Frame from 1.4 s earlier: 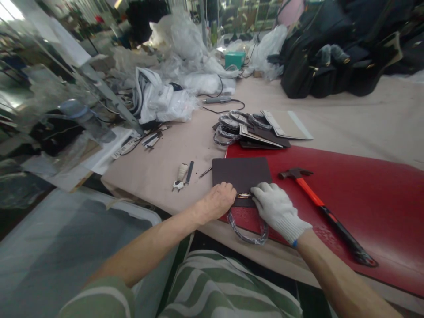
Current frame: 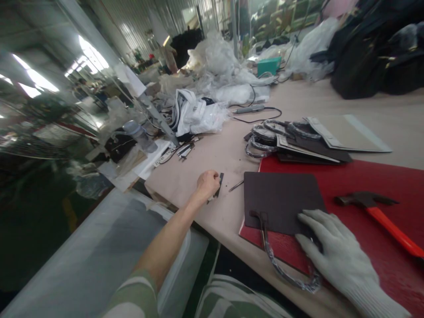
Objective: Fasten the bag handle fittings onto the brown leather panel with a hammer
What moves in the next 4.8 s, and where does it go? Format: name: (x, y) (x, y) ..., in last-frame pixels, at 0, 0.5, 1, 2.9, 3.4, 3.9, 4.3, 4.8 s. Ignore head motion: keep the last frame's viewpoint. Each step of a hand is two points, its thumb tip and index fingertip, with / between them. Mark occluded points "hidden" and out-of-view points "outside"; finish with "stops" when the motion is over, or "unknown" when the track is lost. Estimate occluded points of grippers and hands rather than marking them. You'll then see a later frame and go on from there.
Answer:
brown leather panel with handle: (284, 203) (284, 203) (284, 203) (292, 235) (293, 236) (291, 234) (290, 231) (289, 231)
flat dark steel punch: (219, 184) (217, 192) (228, 184) (238, 225) (258, 220) (265, 224) stops
left hand: (218, 179)/(219, 178) (224, 180)/(221, 176) (229, 181)/(224, 178) (246, 227)/(238, 224) (267, 227)/(259, 220) (277, 232)/(264, 224) (275, 232)/(265, 225) (274, 232)/(269, 226)
right hand: (302, 231)/(300, 217) (302, 230)/(299, 218) (302, 232)/(300, 219) (304, 269)/(281, 267) (277, 267)/(268, 273) (276, 265)/(267, 270) (277, 260)/(270, 268) (276, 255)/(270, 252)

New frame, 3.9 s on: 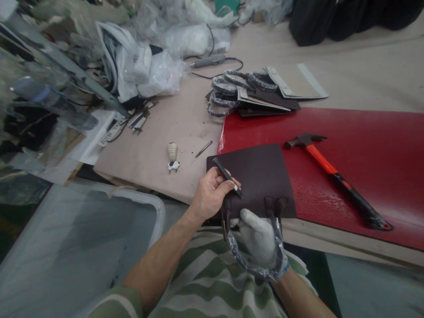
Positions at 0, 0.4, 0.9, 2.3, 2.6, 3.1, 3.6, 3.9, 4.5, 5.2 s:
brown leather panel with handle: (252, 180) (251, 178) (250, 178) (245, 170) stops
claw hammer with orange and black handle: (327, 169) (327, 169) (327, 169) (327, 169) (327, 169) (338, 187) (329, 210) (320, 189) (312, 178) (312, 178)
flat dark steel punch: (226, 175) (227, 176) (228, 174) (239, 179) (239, 180) (242, 180) (242, 179) (240, 180) (232, 189) (228, 182)
left hand: (238, 180)/(228, 177) (237, 181)/(228, 178) (237, 181)/(232, 178) (240, 184)/(242, 182) (241, 186)/(242, 183) (242, 186)/(243, 183) (241, 186)/(243, 183) (241, 186)/(243, 183) (237, 189)/(238, 187) (233, 185)/(235, 183)
right hand: (239, 208)/(232, 214) (239, 204)/(234, 211) (239, 199)/(235, 199) (253, 236)/(252, 234) (332, 180)/(342, 171) (322, 182)/(321, 194) (316, 219)/(324, 218) (313, 188)/(323, 208) (259, 191)/(270, 180) (258, 190)/(272, 178)

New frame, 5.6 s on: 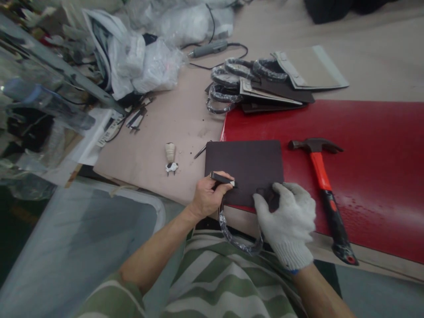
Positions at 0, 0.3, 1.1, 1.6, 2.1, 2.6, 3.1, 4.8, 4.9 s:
brown leather panel with handle: (244, 173) (245, 172) (242, 186) (241, 184) (242, 180) stops
claw hammer with orange and black handle: (325, 184) (325, 184) (325, 184) (325, 184) (325, 184) (325, 184) (325, 184) hidden (324, 243)
flat dark steel punch: (223, 178) (222, 175) (219, 195) (220, 192) (222, 198) (224, 200) (231, 186) (242, 187) (239, 194)
left hand: (229, 183)/(232, 181) (228, 180)/(230, 178) (226, 200)/(229, 197) (227, 200)/(229, 197) (229, 204)/(231, 201) (230, 205)/(234, 203) (235, 191)/(238, 190) (241, 196)/(244, 194) (241, 196)/(244, 194)
right hand: (260, 193)/(274, 187) (259, 193)/(270, 187) (264, 218)/(270, 213) (239, 208)/(251, 190) (240, 210)/(250, 190) (239, 211)/(250, 190) (242, 205)/(248, 181) (358, 260)/(363, 260) (313, 244)/(330, 251)

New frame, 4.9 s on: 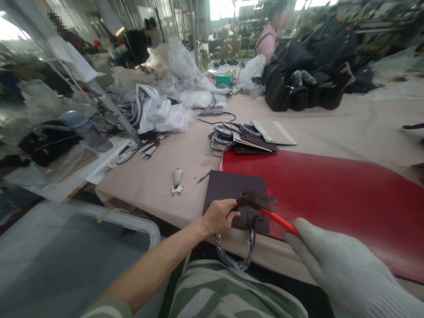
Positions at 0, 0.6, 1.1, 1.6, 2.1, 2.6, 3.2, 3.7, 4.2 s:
claw hammer with orange and black handle: (295, 231) (259, 201) (262, 200) (264, 201) (263, 202) (264, 202) (265, 202) (309, 208) hidden
flat dark steel punch: (236, 207) (226, 192) (194, 170) (193, 172) stops
thin round metal punch: (204, 177) (204, 177) (204, 177) (209, 171) (228, 192) (230, 197) (231, 199) (236, 204) (235, 207)
left hand: (237, 209)/(239, 208) (232, 196)/(231, 196) (194, 175)/(191, 176) (208, 172)/(206, 173) (234, 194)/(228, 192) (233, 199)/(231, 196) (232, 202)/(235, 202) (235, 208)/(239, 209) (236, 208)/(239, 210)
right hand: (288, 231)/(299, 237) (249, 206)/(257, 206) (252, 205)/(260, 208) (252, 203)/(260, 208) (252, 203)/(261, 208) (252, 203)/(262, 209) (254, 202)/(263, 208) (289, 209)/(294, 218) unknown

